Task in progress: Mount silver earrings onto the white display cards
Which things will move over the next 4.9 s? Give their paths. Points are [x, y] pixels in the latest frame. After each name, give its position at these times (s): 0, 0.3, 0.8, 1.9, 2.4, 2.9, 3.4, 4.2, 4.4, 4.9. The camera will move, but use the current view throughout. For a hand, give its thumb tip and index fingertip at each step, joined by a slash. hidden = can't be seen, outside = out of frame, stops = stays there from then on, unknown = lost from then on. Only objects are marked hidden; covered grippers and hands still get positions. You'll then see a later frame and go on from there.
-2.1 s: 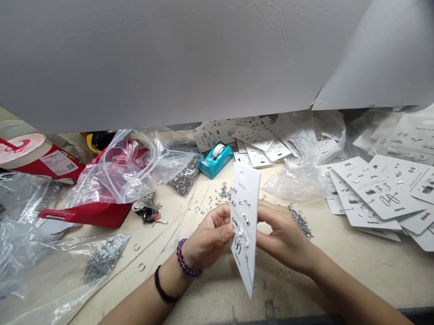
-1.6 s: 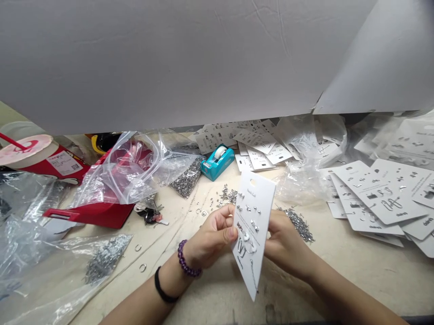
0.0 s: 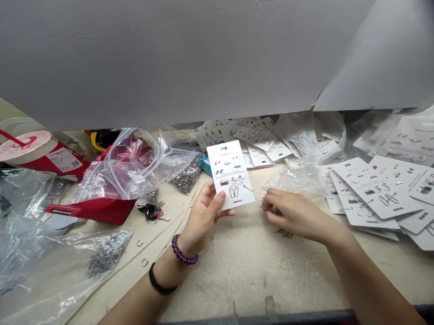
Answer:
white earring display card: [230, 174] [231, 178] [180, 194] [176, 188] [180, 187] [185, 189] [204, 192] [243, 220] [237, 223] [243, 221]
left hand: [228, 192]/[223, 179] [233, 197]/[226, 178] [194, 187]/[211, 177] [196, 187]/[199, 185] [200, 189]/[204, 185] [203, 190]/[207, 185] [217, 207]/[218, 199] [241, 227]/[244, 214] [236, 226]/[240, 212] [241, 229]/[243, 217]
right hand: [271, 210]/[270, 216] [273, 207]/[270, 211] [268, 200]/[266, 205] [312, 176]/[309, 181] [299, 183]/[302, 191] [301, 182]/[301, 190] [320, 168]/[317, 168] [251, 228]/[244, 228] [251, 228]/[244, 228] [252, 230]/[246, 234]

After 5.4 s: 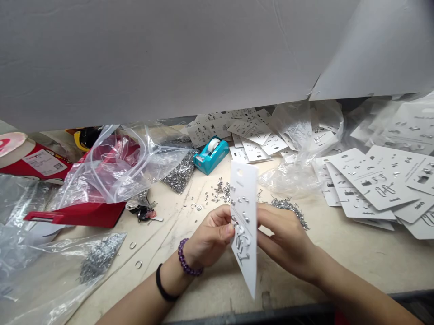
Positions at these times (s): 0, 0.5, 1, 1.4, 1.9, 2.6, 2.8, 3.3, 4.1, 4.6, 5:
white earring display card: [245, 226] [237, 230] [238, 226] [248, 225] [302, 262] [267, 261] [252, 239] [238, 226] [231, 249] [233, 249] [240, 247]
left hand: [238, 231]/[239, 222] [235, 235]/[238, 222] [236, 233]/[238, 222] [240, 232]/[242, 225] [218, 210]/[205, 189] [235, 209]/[246, 197] [235, 206]/[247, 208] [225, 202]/[230, 205] [239, 221]/[241, 225] [238, 223]/[238, 229] [245, 224]/[241, 230]
right hand: [245, 228]/[241, 234] [243, 231]/[238, 234] [243, 230]/[240, 235] [240, 231]/[241, 239] [256, 221]/[258, 227] [254, 214]/[254, 220] [253, 215]/[254, 223] [251, 225]/[247, 226] [240, 229]/[241, 230] [242, 228]/[241, 230] [242, 225]/[237, 227]

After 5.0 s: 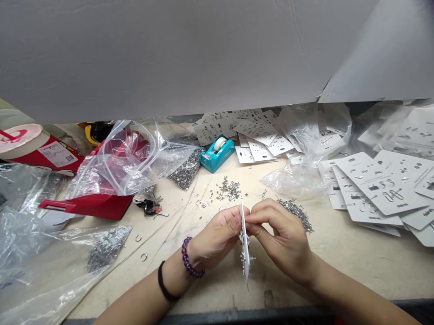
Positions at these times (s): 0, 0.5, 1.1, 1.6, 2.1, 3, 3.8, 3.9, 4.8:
white earring display card: [245, 244] [243, 242] [280, 197] [338, 183] [417, 164] stops
white earring display card: hidden hidden hidden hidden hidden [246, 169] [222, 173] [219, 173] [237, 178]
left hand: [252, 221]/[247, 227] [250, 220]/[249, 224] [238, 203]/[237, 201] [230, 199]/[233, 199] [232, 203]/[236, 204] [239, 206]/[244, 189] [222, 187]/[222, 176] [225, 188]/[222, 177] [240, 202]/[234, 184]
right hand: [249, 222]/[245, 224] [248, 220]/[244, 221] [327, 196]/[320, 197] [408, 184]/[411, 180] unknown

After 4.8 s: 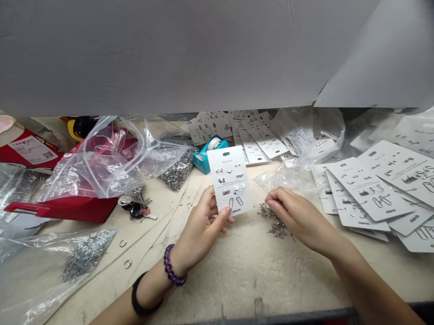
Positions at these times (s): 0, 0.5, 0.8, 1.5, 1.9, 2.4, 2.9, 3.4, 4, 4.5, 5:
white earring display card: [230, 181] [237, 186] [237, 188] [237, 190] [228, 193] [184, 179] [190, 179] [198, 187] [204, 196] [208, 198] [214, 199]
left hand: [232, 207]/[227, 188] [237, 212]/[232, 192] [237, 212]/[232, 193] [239, 212]/[230, 194] [245, 218]/[230, 197] [203, 202]/[199, 196] [200, 197]/[199, 192] [203, 205]/[204, 197] [215, 216]/[215, 210] [218, 217]/[221, 213] [222, 217]/[225, 212]
right hand: [270, 200]/[269, 209] [266, 202]/[266, 212] [263, 201]/[262, 209] [256, 201]/[252, 195] [246, 219]/[240, 216] [250, 191]/[243, 193] [234, 192]/[234, 196] [239, 191]/[238, 200] [222, 218]/[217, 217] stops

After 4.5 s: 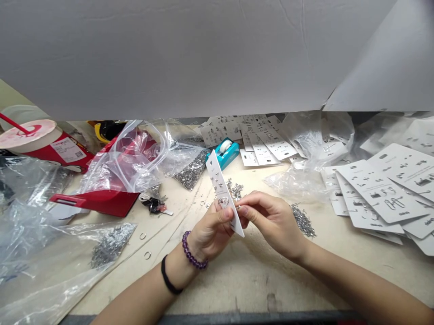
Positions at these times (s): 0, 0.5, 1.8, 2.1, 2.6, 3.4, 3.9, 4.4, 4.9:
white earring display card: [225, 193] [230, 194] [226, 179] [228, 181] [228, 182] [251, 184] [250, 187] [226, 172] [225, 171]
left hand: [236, 209]/[236, 208] [239, 210]/[240, 207] [241, 195]/[232, 179] [232, 191]/[230, 179] [227, 194]/[229, 180] [252, 210]/[255, 188] [252, 209]/[255, 187] [225, 184]/[225, 171] [225, 185]/[224, 172]
right hand: [240, 210]/[235, 209] [241, 212]/[234, 211] [270, 202]/[268, 208] [271, 203]/[270, 208] [270, 200]/[268, 206] [254, 207]/[246, 207] [259, 209]/[254, 205] [272, 185]/[264, 184] [249, 195]/[248, 196]

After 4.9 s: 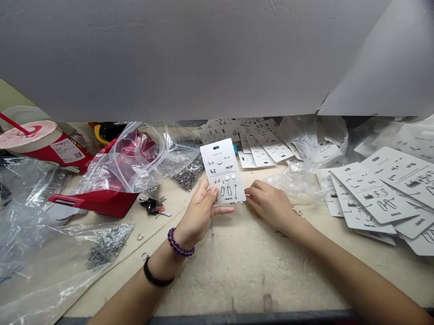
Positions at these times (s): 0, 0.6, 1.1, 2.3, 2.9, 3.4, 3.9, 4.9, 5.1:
white earring display card: [222, 172] [231, 205] [234, 210] [230, 210] [242, 207] [249, 215] [255, 203] [221, 174] [221, 175]
left hand: [222, 186]/[222, 174] [240, 211]/[237, 203] [238, 216]/[237, 202] [241, 213]/[234, 205] [245, 216]/[238, 205] [244, 215]/[241, 210] [245, 210]/[245, 204] [226, 195]/[223, 191] [226, 198]/[224, 189]
right hand: [247, 196]/[245, 197] [245, 210]/[241, 211] [244, 209]/[242, 214] [244, 212]/[243, 217] [244, 214]/[242, 217] [245, 216]/[244, 222] [253, 206]/[248, 211] unknown

